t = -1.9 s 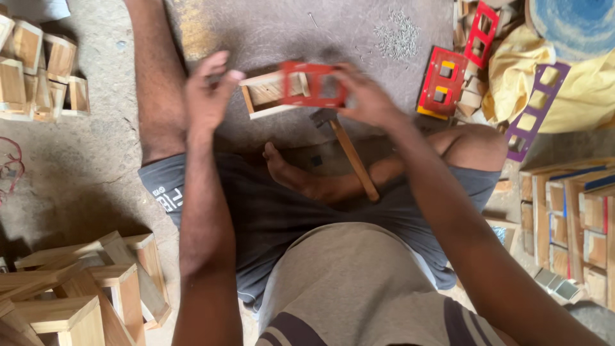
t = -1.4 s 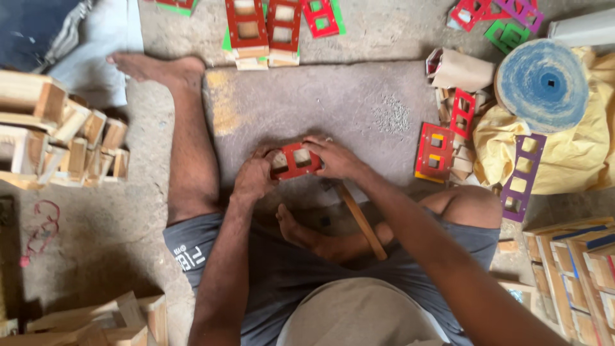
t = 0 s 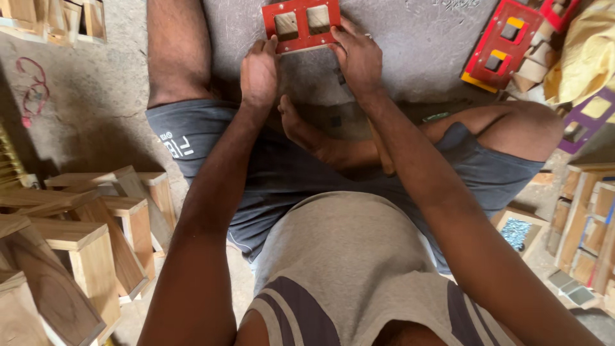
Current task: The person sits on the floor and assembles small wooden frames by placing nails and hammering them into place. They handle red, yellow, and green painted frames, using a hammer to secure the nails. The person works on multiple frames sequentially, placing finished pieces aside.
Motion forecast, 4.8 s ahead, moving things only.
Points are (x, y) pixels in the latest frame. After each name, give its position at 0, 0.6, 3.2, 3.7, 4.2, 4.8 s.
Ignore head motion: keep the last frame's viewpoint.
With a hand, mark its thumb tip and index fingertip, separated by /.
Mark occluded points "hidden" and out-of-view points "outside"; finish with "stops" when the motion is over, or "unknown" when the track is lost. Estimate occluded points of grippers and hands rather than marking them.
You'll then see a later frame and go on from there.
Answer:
hammer with wooden handle: (375, 135) (371, 31) (442, 146) (399, 105) (377, 97) (378, 97)
red two-window plate: (303, 24) (294, 17) hidden (306, 41) (314, 16) (307, 23)
small wooden box frame: (303, 30) (294, 21) hidden (308, 49) (314, 23) (307, 29)
left hand: (277, 56)/(273, 35) outside unknown
right hand: (331, 46)/(334, 27) (333, 48)/(335, 30) (386, 114)/(398, 93) (387, 126)/(394, 124) (365, 115)/(377, 115) (364, 116)/(369, 115)

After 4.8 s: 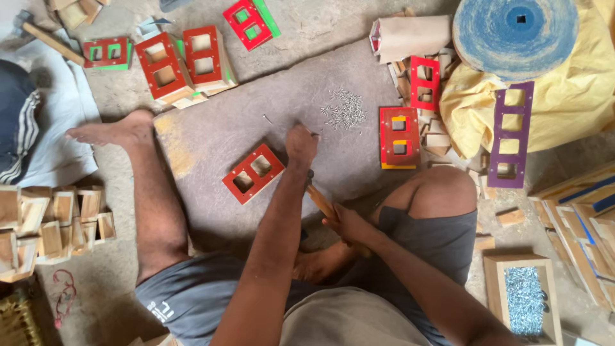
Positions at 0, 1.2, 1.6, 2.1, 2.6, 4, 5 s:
hammer with wooden handle: (324, 205) (317, 211) (299, 212) (297, 201) (307, 192) (331, 237) (332, 231)
red two-window plate: (254, 173) hidden hidden (264, 188) (265, 183) (247, 182) (247, 182)
small wooden box frame: (256, 177) hidden hidden (268, 191) (268, 187) (247, 186) (247, 186)
right hand: (324, 221)/(331, 218) (320, 227)/(328, 228) (304, 232)/(310, 225) (300, 221)/(300, 206) (315, 216)/(323, 208) (327, 216)/(330, 211) (326, 215)/(329, 207)

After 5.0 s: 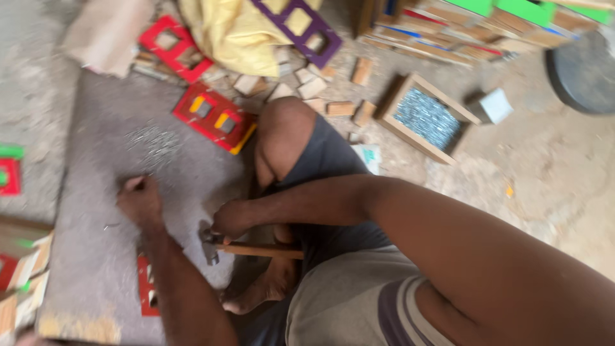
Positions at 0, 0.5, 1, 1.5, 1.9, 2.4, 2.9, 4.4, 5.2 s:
hammer with wooden handle: (248, 249) (253, 252) (257, 252) (248, 254) (244, 252) (241, 239) (218, 247) (230, 229) (211, 241)
red two-window plate: (148, 285) (148, 285) (148, 285) (148, 285) (148, 285) (148, 267) hidden (150, 264) (138, 284)
small wooden box frame: (152, 286) (152, 286) (152, 286) (152, 286) (152, 286) (154, 269) (170, 241) (154, 264) (143, 290)
left hand: (153, 176)/(148, 177) (153, 176)/(148, 174) (149, 186)/(147, 185) (143, 194)/(141, 195) (135, 273)/(126, 259) (135, 325)/(131, 318) (154, 269)/(156, 274) (161, 248)/(138, 259) (134, 262)/(129, 251)
right hand: (229, 247)/(226, 235) (235, 250)/(231, 238) (233, 248)/(227, 238) (224, 249)/(215, 236) (223, 246)/(215, 233) (228, 252)/(227, 235) (233, 255)/(244, 247) (246, 242)/(252, 230) (229, 251)/(234, 238)

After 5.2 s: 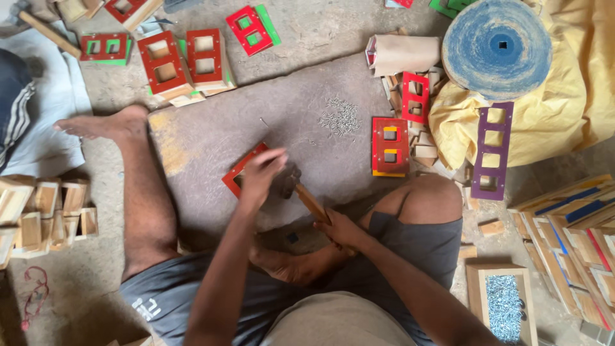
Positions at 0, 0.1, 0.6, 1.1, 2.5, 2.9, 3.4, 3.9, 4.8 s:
hammer with wooden handle: (312, 205) (312, 206) (323, 205) (327, 209) (317, 205) (317, 210) (310, 200) (299, 201) (299, 197)
red two-window plate: (244, 170) (244, 170) (244, 170) (244, 170) (244, 170) (244, 170) (249, 187) hidden hidden
small wooden box frame: (244, 176) (244, 176) (244, 176) (244, 176) (244, 176) (244, 176) (252, 189) hidden hidden
left hand: (281, 160)/(283, 153) (250, 183)/(251, 176) (219, 211)/(221, 205) (125, 314)/(123, 324) (222, 208)/(223, 203) (219, 199)/(220, 193) (245, 186)/(238, 189) (251, 188)/(249, 193) (254, 194)/(249, 200)
right hand: (315, 223)/(322, 221) (314, 225)/(322, 221) (325, 219)/(332, 218) (327, 227)/(337, 224) (324, 214)/(321, 218) (322, 212)/(318, 216) (314, 219)/(321, 217) (303, 220)/(312, 217) (300, 210)/(304, 200)

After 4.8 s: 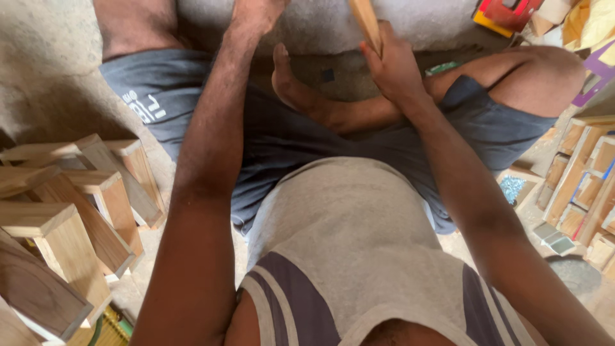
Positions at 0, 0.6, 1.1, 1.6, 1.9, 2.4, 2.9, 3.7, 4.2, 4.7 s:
hammer with wooden handle: (366, 21) (405, 14) (375, 52) (365, 49) (354, 68) (359, 61) (367, 59) (370, 72) stops
red two-window plate: (509, 12) (509, 12) (509, 12) (509, 12) (509, 12) (509, 12) (509, 12) (506, 18) outside outside
left hand: outside/(278, 3) outside unknown
right hand: (361, 41)/(371, 28) (394, 43)/(401, 34) (371, 78)/(375, 83) (360, 84)/(374, 87) (349, 98)/(370, 90) (348, 81)/(360, 71) (357, 87)/(376, 87) (492, 19)/(518, 18) (328, 6)/outside (316, 4)/outside

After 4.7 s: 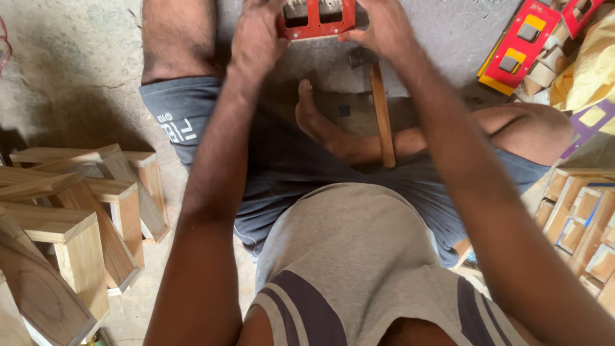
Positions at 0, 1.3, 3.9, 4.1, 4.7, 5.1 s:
hammer with wooden handle: (381, 106) (368, 40) (364, 60) (428, 74) (396, 90) (386, 84)
red two-window plate: (315, 14) (301, 11) (306, 29) (319, 12) (339, 14) (320, 1)
small wooden box frame: (315, 20) (301, 16) hidden (320, 20) (340, 21) (320, 6)
left hand: (283, 39)/(281, 2) outside (320, 33)/(307, 24) (298, 28)/outside (325, 34)/outside outside
right hand: (339, 41)/outside (343, 43)/(345, 35) (370, 81)/(375, 67) (413, 98)/(415, 86) (390, 101)/(394, 109) (387, 100)/(388, 103)

